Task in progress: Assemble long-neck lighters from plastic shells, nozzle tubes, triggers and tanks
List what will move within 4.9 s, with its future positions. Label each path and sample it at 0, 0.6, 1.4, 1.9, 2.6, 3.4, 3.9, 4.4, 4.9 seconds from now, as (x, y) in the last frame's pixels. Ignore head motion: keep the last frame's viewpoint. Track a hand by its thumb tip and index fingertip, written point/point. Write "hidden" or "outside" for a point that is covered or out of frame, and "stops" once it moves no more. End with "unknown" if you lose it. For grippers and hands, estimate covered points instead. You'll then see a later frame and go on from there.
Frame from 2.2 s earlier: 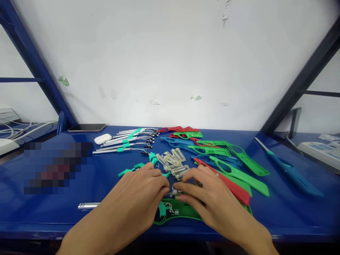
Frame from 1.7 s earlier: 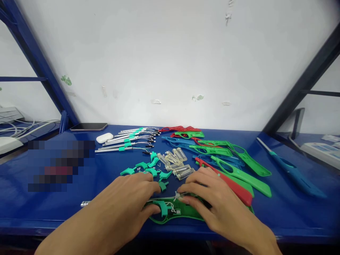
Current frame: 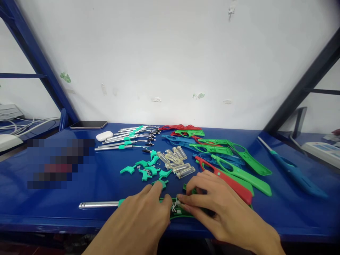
green lighter body with metal nozzle tube: (177, 212) (176, 210) (176, 209) (176, 209) (177, 210) (177, 210) (171, 215) stops
clear gas tank: (183, 203) (190, 203) (190, 203) (190, 203) (190, 203) (190, 203) hidden hidden hidden
green shell cover half: (203, 193) (203, 193) (219, 191) (212, 189) (180, 184) (181, 191) (174, 206) stops
left hand: (149, 220)/(165, 210) (152, 216)/(165, 211) (153, 214)/(163, 217) (157, 205)/(167, 208) (166, 173)/(156, 186) (161, 194)/(166, 176) (144, 210)/(156, 196) (145, 212)/(158, 201) (146, 210)/(161, 203)
right hand: (185, 205)/(179, 208) (208, 189)/(197, 180) (216, 193)/(206, 187) (219, 190)/(203, 174) (241, 168)/(210, 179) (199, 202)/(195, 184) (193, 215)/(183, 197) (198, 216)/(188, 197) (199, 217)/(191, 198)

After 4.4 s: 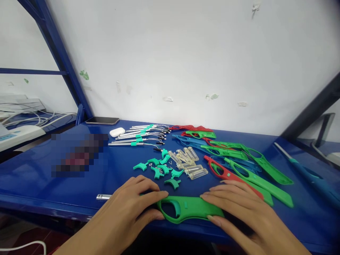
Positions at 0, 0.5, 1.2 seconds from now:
left hand: (158, 208)/(171, 199) (160, 207)/(175, 201) (152, 211)/(173, 200)

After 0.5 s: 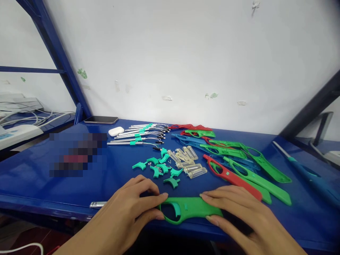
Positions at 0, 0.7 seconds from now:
left hand: (159, 206)/(174, 200) (151, 210)/(172, 199)

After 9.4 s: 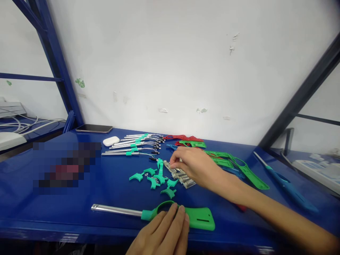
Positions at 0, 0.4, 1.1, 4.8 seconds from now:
small screw: (170, 166) (211, 201) (210, 210) (211, 210)
left hand: (182, 236)/(190, 222) (176, 231)/(188, 220) (175, 226)/(189, 219) unknown
right hand: (173, 164)/(174, 168) (209, 192)/(212, 201) (211, 204)/(212, 214) (289, 181)/(299, 190)

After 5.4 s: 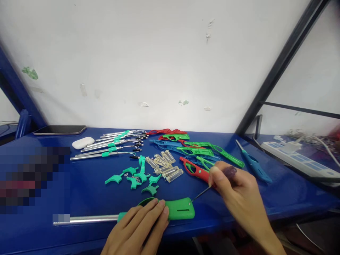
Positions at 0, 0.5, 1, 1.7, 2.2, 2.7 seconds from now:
small screw: (189, 203) (189, 203) (189, 204) (190, 203) (189, 205) (196, 205)
small screwdriver: (217, 182) (216, 183) (205, 171) (206, 179) (203, 189) (207, 190)
right hand: (208, 165)/(212, 189) (205, 169)/(213, 192) (197, 153)/(203, 174) (193, 173)/(196, 152) (200, 192)/(197, 179) (208, 189)/(208, 183)

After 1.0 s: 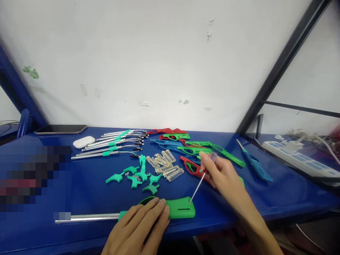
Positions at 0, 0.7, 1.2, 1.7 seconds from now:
small screw: (190, 203) (190, 202) (190, 204) (198, 204)
small screwdriver: (206, 171) (207, 178) (204, 188) (208, 189)
right hand: (198, 153)/(204, 173) (194, 173)/(197, 151) (201, 191)/(198, 179) (209, 188)/(209, 182)

